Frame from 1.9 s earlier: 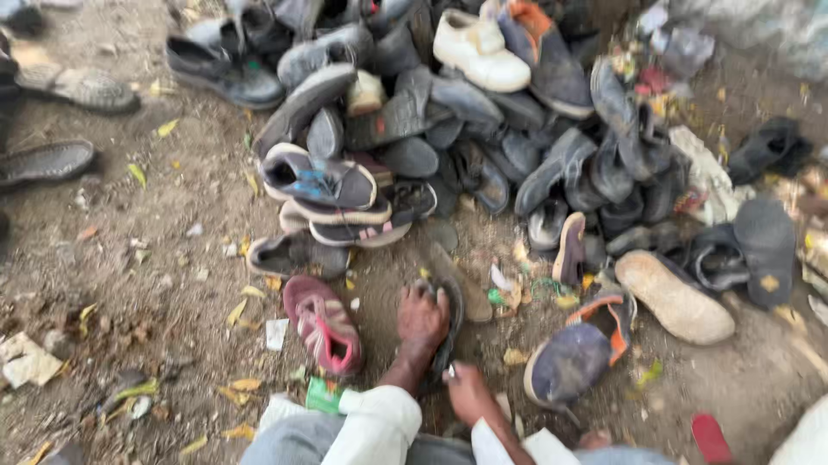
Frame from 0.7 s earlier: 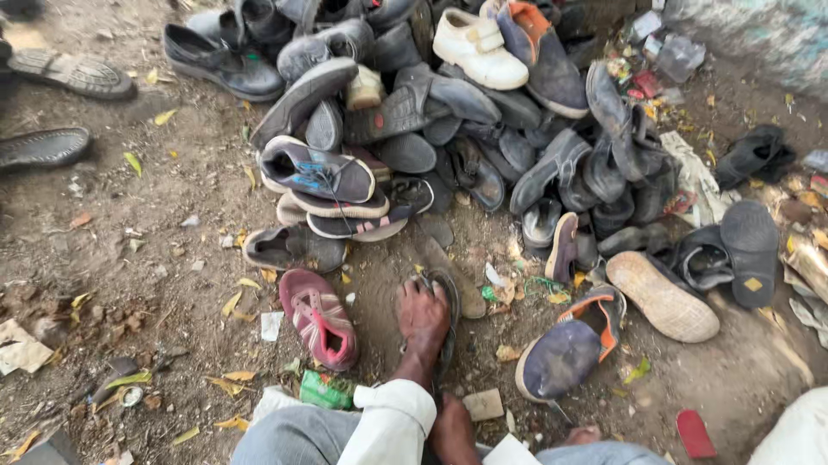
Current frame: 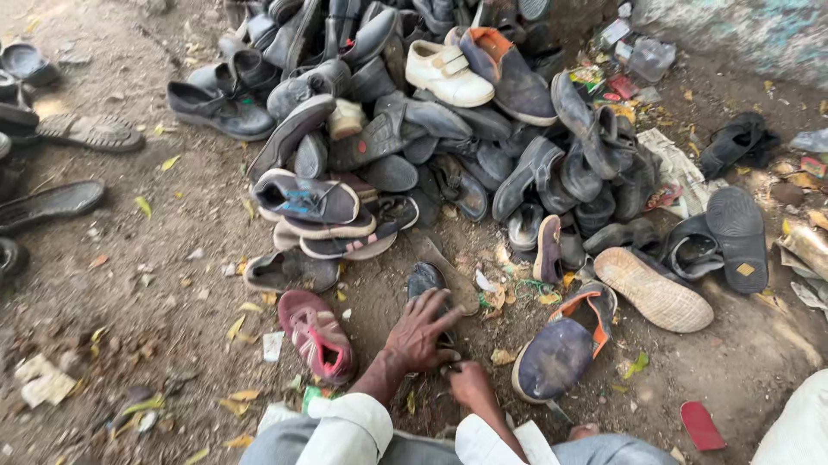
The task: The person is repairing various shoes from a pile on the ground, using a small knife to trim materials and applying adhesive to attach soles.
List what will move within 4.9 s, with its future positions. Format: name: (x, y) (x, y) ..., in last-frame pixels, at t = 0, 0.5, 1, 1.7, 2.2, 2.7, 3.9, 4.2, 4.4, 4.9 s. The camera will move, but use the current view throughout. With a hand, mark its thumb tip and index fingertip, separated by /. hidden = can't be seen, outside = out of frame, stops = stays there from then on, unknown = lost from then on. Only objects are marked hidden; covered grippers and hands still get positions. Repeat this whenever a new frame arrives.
small knife: (452, 368) (453, 378) (454, 379) (453, 371) (456, 371) (453, 359) (445, 360) (447, 347) (463, 342) (454, 339)
worn black shoe upper: (428, 304) (429, 296) (425, 299) (399, 311) (400, 309) (394, 310) (393, 325) (392, 333) (425, 339) (431, 329)
dark rubber sole with grid heel: (432, 316) (431, 308) (429, 311) (403, 319) (405, 315) (400, 315) (399, 328) (399, 335) (425, 347) (427, 344)
left hand: (458, 355)/(459, 313) (465, 340)/(460, 311) (466, 338)/(459, 310) (451, 340)/(440, 314) (453, 334)/(439, 317) (451, 319)/(436, 306) (440, 304)/(423, 297) (437, 300)/(420, 294) (439, 305)/(418, 301) (447, 319)/(441, 302)
right hand: (444, 372)/(450, 372) (447, 382)/(454, 397) (449, 383)/(454, 388) (457, 375)/(459, 391) (457, 378)/(455, 399) (453, 369)/(460, 381) (444, 364)/(439, 380) (449, 350)/(443, 358) (460, 340)/(464, 345) (451, 344)/(455, 352)

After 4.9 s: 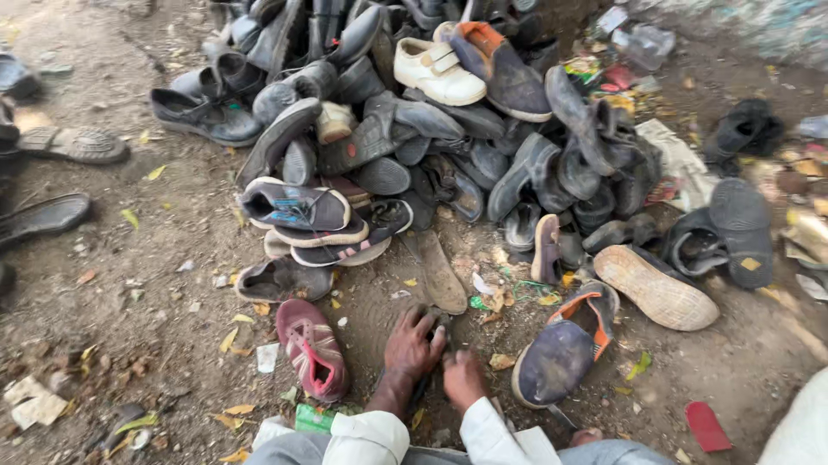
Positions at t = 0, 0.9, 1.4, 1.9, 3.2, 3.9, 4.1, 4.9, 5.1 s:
small knife: (452, 349) (448, 369) (449, 366) (445, 374) (437, 373) (424, 401) (429, 395) (448, 366) (438, 370)
worn black shoe upper: (426, 341) (427, 346) (427, 344) (428, 340) (423, 340) (425, 323) (425, 331) (220, 338) hidden
dark rubber sole with grid heel: (422, 357) (422, 367) (423, 366) (421, 364) (416, 371) (416, 364) (418, 373) stops
left hand: (442, 330)/(436, 313) (437, 328)/(434, 318) (445, 336)/(427, 332) (445, 336)/(429, 334) (435, 325)/(425, 323) (435, 324)/(428, 324) (429, 315)/(423, 318) (231, 339)/(240, 344) (78, 448)/(98, 438)
right hand: (448, 354)/(453, 362) (442, 364)/(440, 382) (443, 367)/(449, 367) (441, 376)/(447, 384) (432, 371)/(438, 380) (427, 411)/(426, 421) (423, 408)/(423, 418) (441, 386)/(430, 391) (431, 389)/(420, 393)

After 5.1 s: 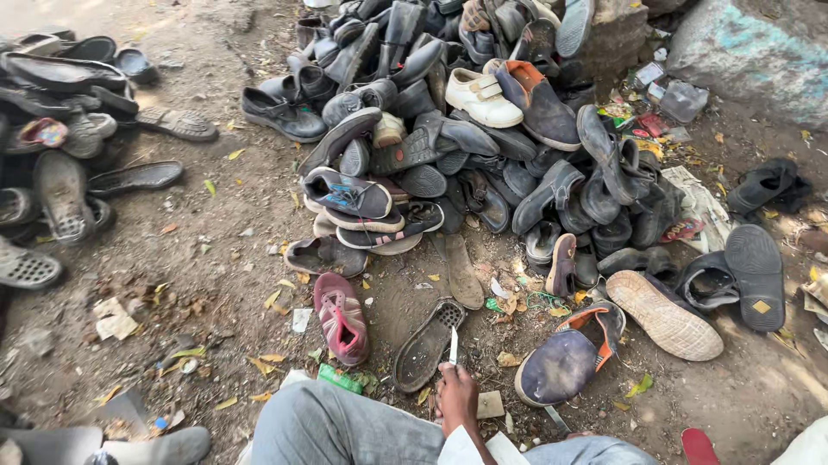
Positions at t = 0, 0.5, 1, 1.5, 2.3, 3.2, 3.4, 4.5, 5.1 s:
small knife: (454, 350) (528, 312) (537, 298) (510, 305) (508, 302) (581, 300) (599, 295) (529, 292) (547, 305)
dark rubber sole with grid heel: (428, 345) (428, 345) (428, 345) (428, 345) (439, 328) hidden hidden hidden hidden
brown insole: (462, 273) (462, 273) (425, 263) hidden hidden hidden hidden hidden hidden
small purple shoe with tan sole: (561, 265) (561, 265) (561, 265) (561, 265) (561, 265) (561, 265) (570, 254) (420, 206) (417, 203)
left hand: (171, 341)/(184, 339) (428, 341)/(425, 319) (411, 300)/(422, 284) (278, 402)/(263, 379) (439, 346)/(423, 346) (548, 279)/(537, 272) (577, 268)/(560, 263) (409, 203)/(405, 208) (484, 229)/(485, 221)
right hand: (446, 366)/(436, 368) (520, 341)/(512, 344) (528, 320)/(522, 328) (502, 325)/(496, 333) (501, 323)/(496, 331) (563, 315)/(552, 311) (581, 307)/(570, 303) (519, 314)/(508, 316) (533, 319)/(523, 316)

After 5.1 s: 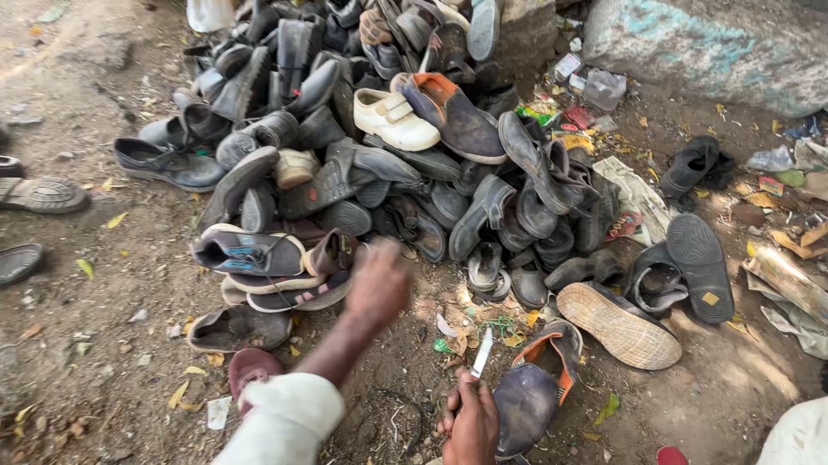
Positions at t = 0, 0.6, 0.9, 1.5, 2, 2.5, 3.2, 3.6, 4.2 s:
small knife: (481, 357) (498, 355) (485, 350) (421, 372) (416, 371) (419, 381) (425, 391) (422, 378) (413, 383)
small black shoe with strap: (485, 267) (450, 311) (407, 342) (410, 341) (413, 345) (420, 349) (411, 341) (414, 339) (418, 341)
left hand: (401, 282)/(401, 272) (424, 351)/(434, 328) (381, 391)/(376, 367) (402, 376)/(396, 366) (404, 370)/(400, 359) (405, 373)/(403, 362) (397, 357)/(394, 349) (402, 358)/(398, 348) (408, 360)/(404, 351)
right hand: (469, 377)/(458, 374) (483, 374)/(473, 370) (473, 373)/(463, 370) (425, 390)/(433, 391) (416, 384)/(425, 387) (417, 396)/(424, 400) (420, 404)/(428, 408) (423, 390)/(429, 394) (412, 400)/(401, 404)

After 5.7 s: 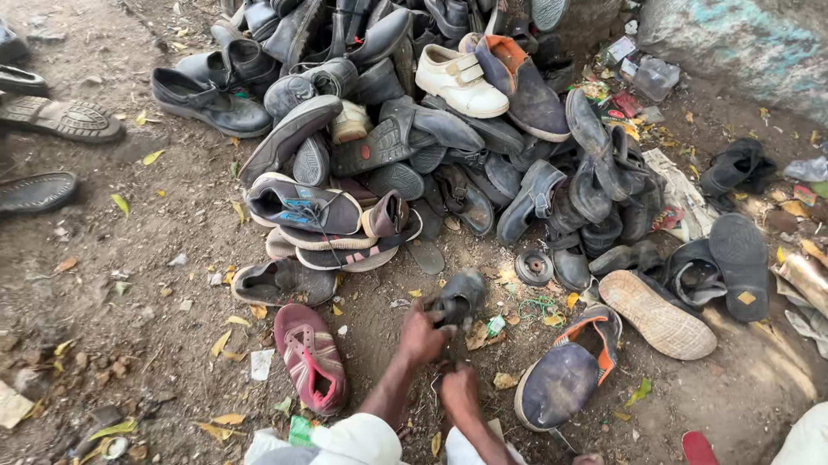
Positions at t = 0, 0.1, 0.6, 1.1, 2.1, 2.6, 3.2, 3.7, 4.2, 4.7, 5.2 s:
small knife: (453, 354) (455, 354) (442, 357) (437, 352) (442, 370) (443, 394) (446, 380) (441, 370) (440, 368) (439, 365) (447, 354)
small black shoe with strap: (457, 302) (453, 300) (450, 304) (421, 302) (426, 310) (424, 317) (421, 309) (420, 306) (417, 311) (416, 315) (407, 329)
left hand: (451, 333)/(442, 312) (443, 341)/(440, 319) (446, 351)/(443, 341) (450, 337)/(441, 335) (454, 343)/(444, 343) (453, 331)/(442, 334) (451, 323)/(445, 325) (448, 317)/(440, 325) (443, 310)/(442, 320) (437, 355)/(440, 335) (444, 325)/(439, 328)
right hand: (449, 366)/(443, 372) (451, 363)/(448, 372) (448, 374)/(453, 360) (445, 357)/(444, 368) (442, 378)/(441, 389) (439, 394)/(437, 405) (443, 384)/(437, 395) (437, 388)/(430, 392) (434, 373)/(426, 382) (439, 375)/(430, 381) (450, 364)/(445, 376)

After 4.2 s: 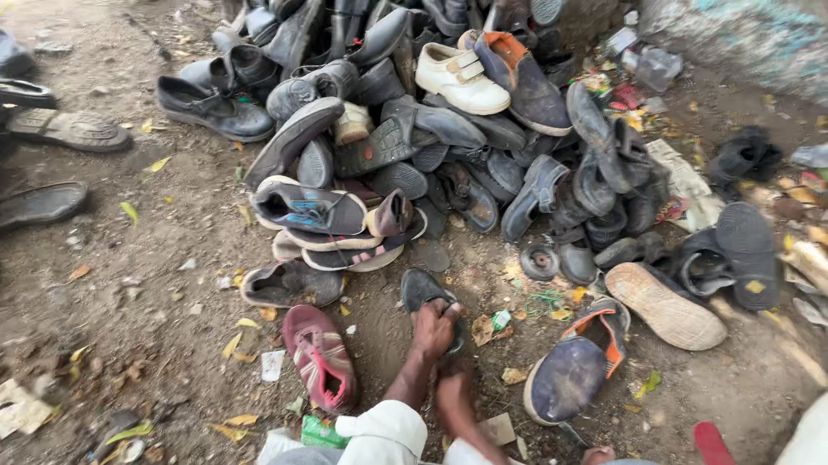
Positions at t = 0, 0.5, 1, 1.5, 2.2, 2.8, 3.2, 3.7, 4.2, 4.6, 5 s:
small black shoe with strap: (430, 305) (429, 308) (420, 322) (420, 322) (429, 344) (424, 342) (423, 346) (425, 343) (424, 343) (439, 345) (444, 352)
left hand: (455, 304)/(454, 313) (449, 348)/(452, 329) (456, 319)/(451, 322) (452, 312)/(449, 321) (451, 328)/(435, 323) (448, 308)/(442, 306) (455, 314)/(447, 314) (447, 308)/(442, 309) (442, 304)/(436, 307) (464, 334)/(456, 325) (464, 307)/(454, 309)
right hand: (445, 366)/(437, 375) (450, 368)/(441, 374) (461, 357)/(455, 369) (451, 365)/(444, 376) (468, 346)/(464, 360) (462, 358)/(463, 370) (463, 369)/(458, 383) (453, 376)/(454, 386) (447, 389)/(448, 404) (460, 367)/(458, 376) (462, 364)/(456, 370)

